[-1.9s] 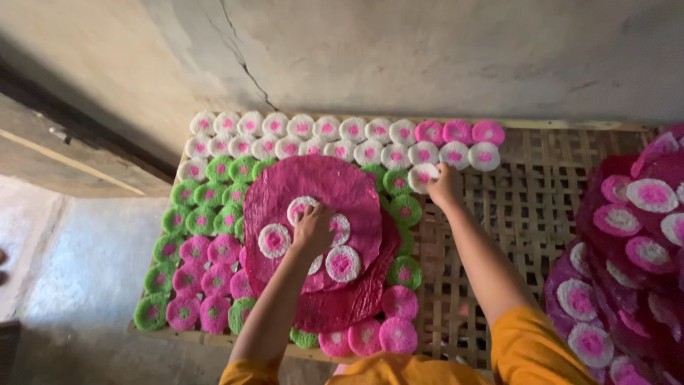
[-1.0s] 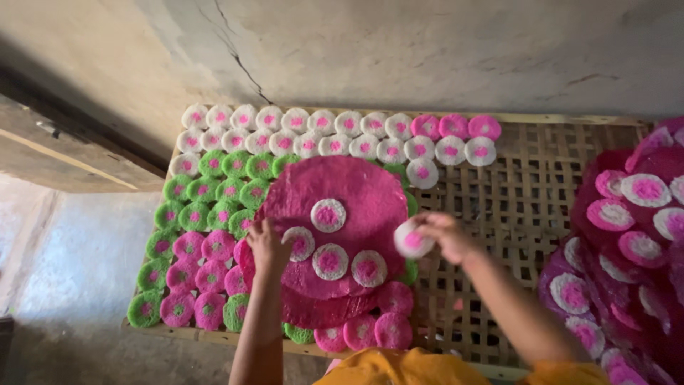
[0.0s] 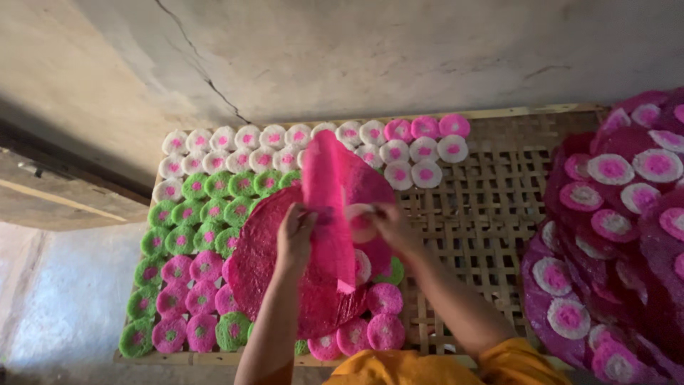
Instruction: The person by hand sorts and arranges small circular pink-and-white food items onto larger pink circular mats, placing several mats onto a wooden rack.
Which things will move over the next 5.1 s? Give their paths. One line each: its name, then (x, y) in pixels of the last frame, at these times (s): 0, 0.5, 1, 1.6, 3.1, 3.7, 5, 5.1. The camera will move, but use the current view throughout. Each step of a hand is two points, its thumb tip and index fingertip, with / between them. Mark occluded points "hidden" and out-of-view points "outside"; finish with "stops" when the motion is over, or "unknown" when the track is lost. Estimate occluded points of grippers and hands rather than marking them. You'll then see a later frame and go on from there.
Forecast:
round pink mat: (337, 209) (309, 232) (326, 208) (302, 215) (331, 243) (336, 253) (342, 276) (342, 276)
white cracker with pink center: (361, 222) (450, 178) stops
white cracker with pink center: (289, 219) (289, 219) (289, 219) (289, 219) (406, 200) (398, 199) stops
white cracker with pink center: (360, 266) (360, 266) (360, 266) (360, 266) (325, 293) (421, 212) (425, 194) (425, 194)
white cracker with pink center: (294, 262) (294, 262) (294, 262) (294, 262) (294, 262) (294, 262) (452, 234) (470, 208)
left hand: (312, 217)/(314, 218) (271, 241)/(266, 239) (316, 220)/(322, 213) (278, 243)/(277, 231) (318, 284)/(322, 278) (358, 264)/(355, 237) (314, 277)/(290, 248) (306, 273)/(270, 249)
right hand: (365, 212)/(363, 210) (456, 173)/(458, 164) (342, 218)/(346, 201) (353, 206)/(350, 200) (400, 200)/(408, 189) (432, 215)/(427, 208) (451, 233)/(449, 222) (469, 207)/(466, 198)

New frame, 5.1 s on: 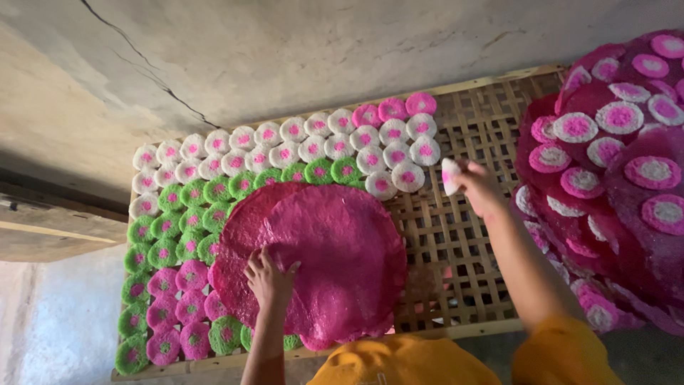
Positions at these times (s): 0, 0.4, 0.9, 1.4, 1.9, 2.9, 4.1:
round pink mat: (333, 262) (306, 256) (306, 250) (492, 158) outside outside hidden
round dark pink mat: (237, 246) (300, 259) (304, 255) (567, 169) outside hidden hidden
round pink mat: (647, 198) (647, 198) (647, 198) (647, 198) (647, 198) outside (299, 267)
white cracker with pink center: (450, 176) (435, 173) (436, 163) (445, 164) (454, 164) stops
left hand: (299, 265)/(259, 246) (242, 246)/(220, 232) (247, 227)/(236, 219) (459, 205)/(469, 168) (600, 223)/(593, 206) (681, 190)/outside (323, 233)/(312, 226)
right hand: (451, 176)/(448, 168) (444, 171)/(446, 161) (437, 158)/(449, 141) (585, 107)/(570, 106) outside outside (338, 220)/(329, 219)

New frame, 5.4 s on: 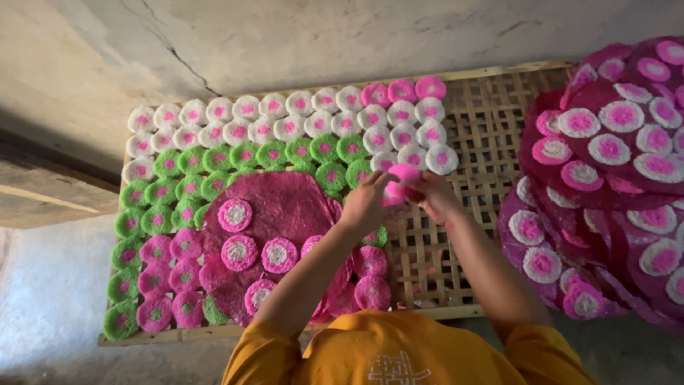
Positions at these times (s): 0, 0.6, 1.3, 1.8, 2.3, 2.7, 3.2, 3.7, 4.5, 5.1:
pink cracker with white center: (405, 175) (412, 191) (423, 181) stops
pink cracker with white center: (314, 248) (324, 254) (441, 183) (455, 177) stops
pink cracker with white center: (235, 215) (235, 215) (235, 208) (271, 182) (400, 216) (404, 210) stops
pink cracker with white center: (279, 256) (279, 256) (279, 256) (279, 256) (285, 252) (332, 239) (428, 211) (434, 204) stops
pink cracker with white center: (261, 296) (261, 296) (261, 296) (261, 296) (261, 296) (261, 296) (270, 294) (318, 258) (463, 203) (463, 203)
pink cracker with white center: (302, 298) (302, 298) (302, 298) (302, 298) (302, 298) (302, 298) (302, 298) (302, 298) (324, 293) (401, 243)
pink cracker with white center: (238, 252) (238, 252) (238, 252) (238, 252) (238, 252) (238, 252) (238, 252) (238, 252) (238, 252) (251, 243)
left hand: (401, 207)/(394, 184) (326, 251)/(322, 240) (236, 201)/(216, 196) (276, 189)/(273, 185) (288, 254)/(281, 230) (340, 248)/(336, 238) (268, 288)/(267, 266) (322, 265)/(321, 259) (330, 290)/(329, 278) (251, 248)/(241, 224)
right hand: (408, 177)/(402, 175) (419, 191)/(427, 175) (442, 182)/(449, 168) (371, 199)/(369, 194) (404, 214)/(405, 206) (372, 243)/(361, 243) (426, 211)/(436, 199) (365, 251)/(365, 244) (417, 231)/(421, 226) (403, 245)/(408, 227)

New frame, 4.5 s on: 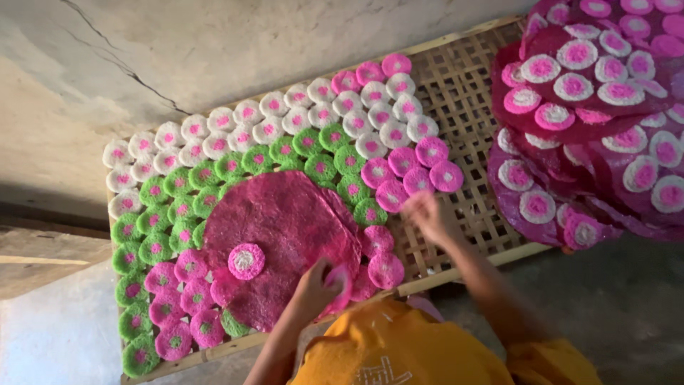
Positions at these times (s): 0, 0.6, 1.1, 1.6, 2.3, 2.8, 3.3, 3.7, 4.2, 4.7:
round pink mat: (280, 246) (280, 246) (306, 231) (304, 236) (267, 251) (399, 167) outside outside stops
round dark red mat: hidden hidden hidden (576, 73) (576, 73) (576, 73) (576, 73) (562, 71) (597, 62) (443, 128)
pink cracker with white center: (337, 284) (398, 219) stops
pink cracker with white center: (246, 260) (250, 255) (306, 243) (365, 231) (402, 260) hidden hidden hidden hidden (407, 252)
left hand: (341, 281)/(337, 270) (251, 261)/(235, 240) (313, 251)/(310, 245) (271, 261)/(248, 239) (226, 276)/(213, 267) (445, 223)/(423, 183) (587, 87)/(573, 72) (527, 80)/(509, 65) (542, 56)/(553, 37) (355, 110)/(372, 85)
right hand: (410, 203)/(413, 198) (399, 220)/(400, 202) (341, 245)/(334, 247) (375, 233)/(374, 224) (409, 256)/(409, 243) (443, 183)/(438, 161) outside outside (672, 36)/(672, 34) (524, 107)/(510, 103)

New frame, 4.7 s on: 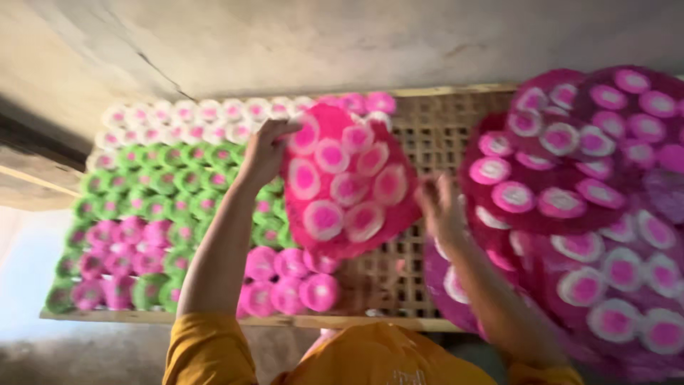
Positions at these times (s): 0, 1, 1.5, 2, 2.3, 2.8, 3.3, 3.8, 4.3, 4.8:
round dark red mat: (347, 180) (258, 207) stops
white cracker with pink center: hidden hidden (361, 221) (348, 249) (356, 248) stops
white cracker with pink center: hidden (287, 213) (275, 208) (306, 217) (391, 236) (374, 242) (381, 246) stops
white cracker with pink center: (332, 155) (218, 175) (218, 175) (218, 175) (218, 175) (248, 180) (325, 248) (330, 274) (337, 275) (343, 275)
white cracker with pink center: (390, 184) (227, 228) (227, 228) (227, 228) (227, 228) (227, 228) (227, 228) (265, 242) (330, 276) (366, 274)
white cracker with pink center: (363, 221) (226, 248) (226, 248) (226, 248) (226, 248) (226, 248) (226, 248) (226, 248) (226, 248) (239, 251)
white cracker with pink center: (348, 187) (257, 219) stops
white cracker with pink center: (323, 219) (217, 230) stops
white cracker with pink center: (303, 135) (237, 164) stops
white cracker with pink center: (303, 178) (225, 196) stops
left hand: (281, 141)/(299, 124) (277, 210)/(274, 200) (264, 207)/(268, 199) (301, 220)/(305, 208) (272, 193)/(271, 177) (252, 183)/(247, 166) (287, 247)/(292, 225) (270, 239)/(271, 228) (290, 265)/(295, 245) (239, 252)/(233, 237)
right hand: (422, 184)/(424, 177) (280, 176)/(284, 172) (345, 210)/(350, 206) (336, 240)/(338, 232) (382, 234)/(386, 231) (370, 243)/(381, 228) (340, 255)/(339, 252) (347, 277)/(354, 263) (343, 283)/(343, 278) (373, 277)/(384, 261)

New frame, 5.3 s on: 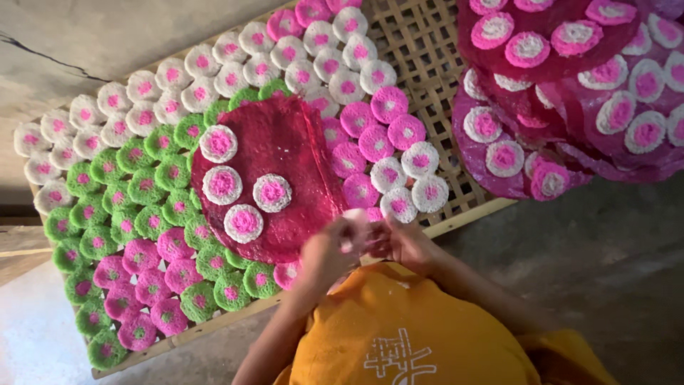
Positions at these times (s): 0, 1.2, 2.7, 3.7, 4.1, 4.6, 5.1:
round dark red mat: (267, 176) (267, 176) (267, 176) (261, 191) (287, 153) (346, 123) (346, 123)
white cracker with pink center: (354, 227) (408, 230) (405, 233) hidden hidden hidden hidden
white cracker with pink center: (271, 192) (271, 192) (428, 222) hidden hidden hidden hidden
white cracker with pink center: (244, 222) (244, 222) (244, 222) outside outside outside outside
white cracker with pink center: (218, 143) (218, 143) (218, 143) (218, 143) (250, 115) (290, 86) outside
white cracker with pink center: (221, 185) (221, 185) (221, 185) (221, 185) (265, 168) (299, 146) (295, 157)
left hand: (360, 241)/(349, 228) (385, 199)/(389, 190) (231, 161)/(204, 152) (318, 125)/(284, 104) (318, 95)/(305, 84) (290, 145)/(279, 126) (281, 170)/(275, 154)
right hand: (394, 220)/(383, 220) (420, 230)/(419, 214) (440, 220)/(445, 208) outside outside (307, 106)/(296, 102) (329, 19)/(324, 16)

